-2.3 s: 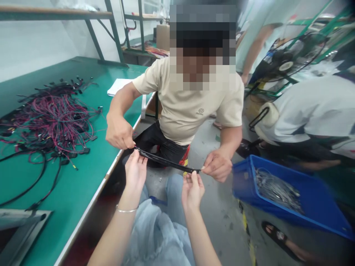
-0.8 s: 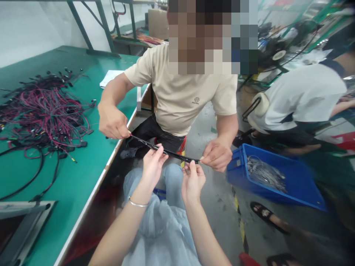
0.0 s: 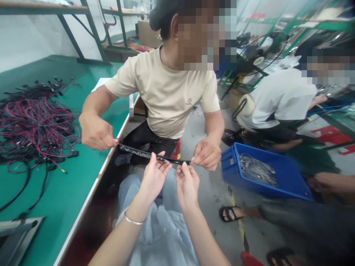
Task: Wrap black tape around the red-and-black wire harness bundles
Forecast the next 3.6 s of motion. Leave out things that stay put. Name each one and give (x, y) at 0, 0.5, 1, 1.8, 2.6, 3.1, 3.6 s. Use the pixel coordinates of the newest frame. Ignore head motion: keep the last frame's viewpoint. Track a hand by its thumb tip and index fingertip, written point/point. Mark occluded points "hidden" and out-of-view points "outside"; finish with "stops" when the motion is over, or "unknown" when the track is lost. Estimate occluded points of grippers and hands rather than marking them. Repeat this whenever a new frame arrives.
wire harness wrapped in black tape: (155, 157) (154, 154) (153, 150) (159, 150) (163, 148) stops
left hand: (155, 152)/(163, 151) (167, 154)/(163, 150) (166, 150)/(163, 147) (172, 151)/(169, 149) (142, 145)/(144, 142) (139, 141)/(141, 137) (132, 139)/(130, 140)
right hand: (185, 163)/(185, 169) (184, 161)/(186, 162) (183, 156)/(183, 158) (185, 156)/(186, 155) (191, 155)/(193, 156) stops

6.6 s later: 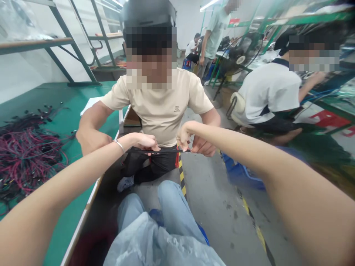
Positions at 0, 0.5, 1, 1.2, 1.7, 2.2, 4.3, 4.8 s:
wire harness wrapped in black tape: (158, 150) (154, 149) (149, 150) (148, 150) (146, 149) (146, 148) (146, 152) (145, 151)

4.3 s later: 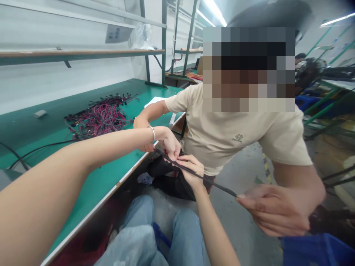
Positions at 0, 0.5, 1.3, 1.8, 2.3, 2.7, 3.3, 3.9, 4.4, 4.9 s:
wire harness wrapped in black tape: (189, 170) (189, 169) (187, 169) (185, 172) (179, 180) (192, 166) (195, 175) (194, 175) stops
left hand: (178, 149)/(174, 149) (184, 146)/(185, 144) (163, 148)/(175, 152) (167, 152)/(167, 155) (153, 160)/(153, 162) (142, 155)/(153, 148) (194, 175)/(196, 166) (195, 171)/(191, 174) (215, 190)/(214, 183) (189, 185)/(191, 179)
right hand: (178, 165)/(175, 162) (180, 165)/(177, 162) (177, 165)/(175, 163) (176, 167)/(177, 168) (166, 177)/(168, 178) (186, 171)/(183, 164) (223, 198)/(238, 182) (233, 202)/(238, 199) (232, 198)/(231, 201) (218, 191)/(215, 185)

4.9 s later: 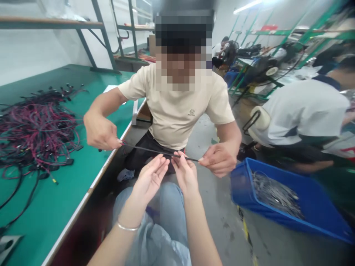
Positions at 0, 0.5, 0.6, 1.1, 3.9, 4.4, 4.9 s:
left hand: (161, 162)/(161, 156) (136, 148)/(137, 146) (132, 150)/(132, 147) (153, 154)/(155, 151) unknown
right hand: (182, 157)/(180, 153) (183, 159)/(184, 161) (188, 162)/(190, 163) (176, 157)/(177, 150) (167, 190)/(170, 181) (158, 215)/(160, 213) (131, 218)/(130, 218)

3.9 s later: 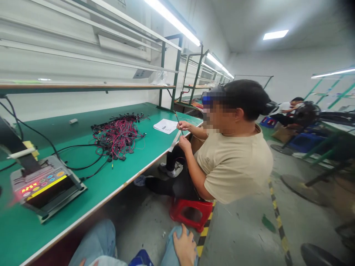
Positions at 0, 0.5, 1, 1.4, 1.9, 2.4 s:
right hand: (178, 233)/(184, 226) (159, 256)/(161, 256) (137, 232)/(135, 233) (69, 193)/(52, 176) (64, 191)/(58, 171) (93, 188)/(94, 178)

